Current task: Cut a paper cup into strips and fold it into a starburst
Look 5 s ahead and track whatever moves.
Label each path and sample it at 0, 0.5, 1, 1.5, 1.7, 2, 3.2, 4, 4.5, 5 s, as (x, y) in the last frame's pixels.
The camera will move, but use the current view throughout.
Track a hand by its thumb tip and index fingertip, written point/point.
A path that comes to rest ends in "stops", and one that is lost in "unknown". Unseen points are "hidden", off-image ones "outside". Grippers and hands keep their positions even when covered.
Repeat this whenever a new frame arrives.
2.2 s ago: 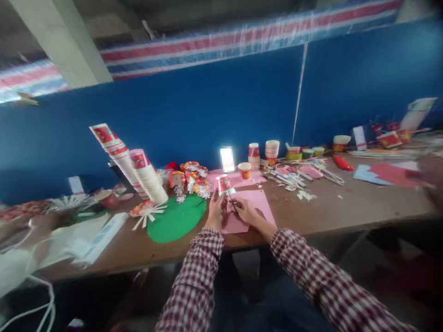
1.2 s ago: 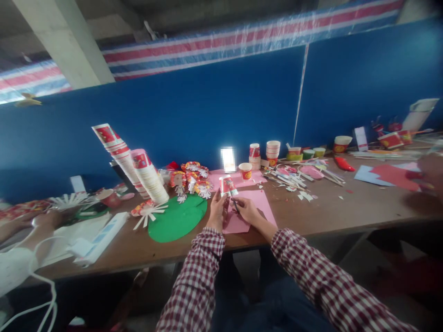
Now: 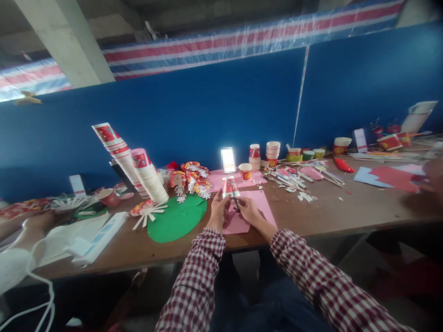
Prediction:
red and white paper cup: (230, 188) (230, 188) (230, 188) (230, 188) (231, 188) (230, 188) (228, 187) (222, 187) (214, 183) (214, 182)
left hand: (230, 195)/(222, 187) (231, 195)/(223, 187) (232, 195)/(224, 187) (232, 195)/(224, 187) (232, 195)/(224, 187) (232, 195)/(223, 187) (221, 194)/(220, 192) (215, 191)/(212, 187) (212, 193)/(208, 187) unknown
right hand: (232, 201)/(231, 204) (233, 203)/(235, 203) (233, 202)/(236, 196) (233, 202)/(233, 201) (232, 202)/(232, 201) (233, 202)/(234, 203) (232, 202)/(233, 200) (229, 204)/(232, 202) stops

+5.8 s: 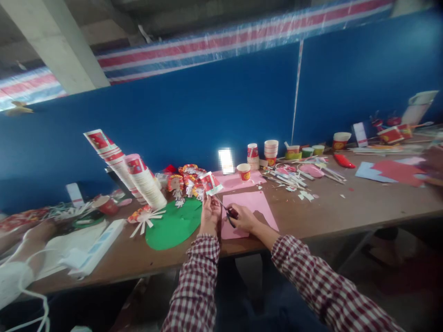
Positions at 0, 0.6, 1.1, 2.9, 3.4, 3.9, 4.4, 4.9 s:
red and white paper cup: (211, 184) (211, 184) (213, 183) (217, 185) (212, 186) (207, 187) (219, 188) (225, 195)
black-handled scissors: (227, 210) (226, 211) (227, 211) (228, 211) (225, 209) (250, 193) (267, 192) (266, 194)
left hand: (210, 197)/(206, 190) (209, 197)/(204, 191) (211, 194)/(207, 189) (216, 194)/(217, 197) unknown
right hand: (225, 219)/(225, 212) (226, 221)/(225, 214) (226, 220)/(225, 213) (229, 216)/(228, 211) (229, 217)/(228, 212) (256, 201)/(252, 192) (271, 196)/(271, 192) (273, 185)/(270, 184)

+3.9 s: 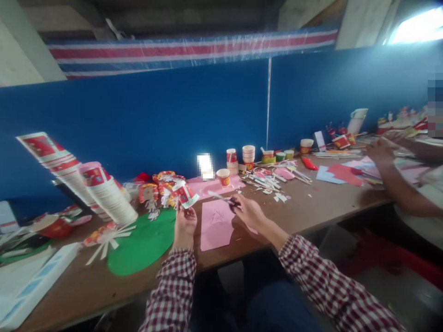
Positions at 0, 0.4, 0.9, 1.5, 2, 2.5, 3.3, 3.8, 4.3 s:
red and white paper cup: (184, 196) (198, 196) (204, 203) (205, 200) (208, 200) (210, 198) (210, 201) (211, 201) (213, 195)
black-handled scissors: (227, 200) (245, 197) stops
left hand: (182, 206)/(180, 201) (189, 205)/(189, 198) (193, 203)/(193, 200) (197, 205)/(193, 200) (198, 203)/(197, 199) unknown
right hand: (235, 207)/(231, 199) (250, 200)/(249, 196) (251, 189)/(249, 188) (258, 190)/(256, 189) (212, 207)/(210, 191) (216, 197)/(217, 196) (214, 195)/(215, 196) (223, 196)/(216, 190) unknown

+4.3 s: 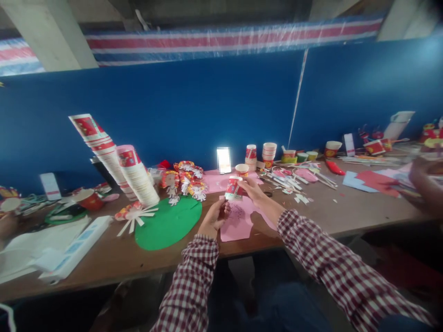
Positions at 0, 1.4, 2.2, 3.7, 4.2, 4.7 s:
red and white paper cup: (234, 188) (225, 183) stops
black-handled scissors: (267, 196) (267, 196) (267, 196) (257, 194) stops

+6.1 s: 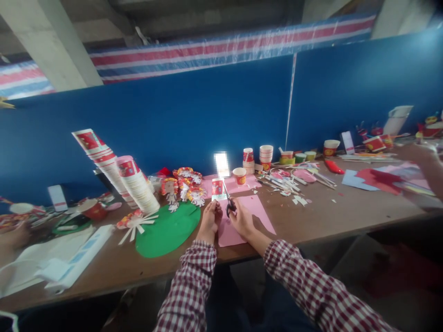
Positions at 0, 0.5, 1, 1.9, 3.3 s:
left hand: (217, 199)/(216, 203) (216, 199)/(215, 203) (216, 200)/(215, 203) (219, 197)/(219, 201) (208, 198)/(209, 199)

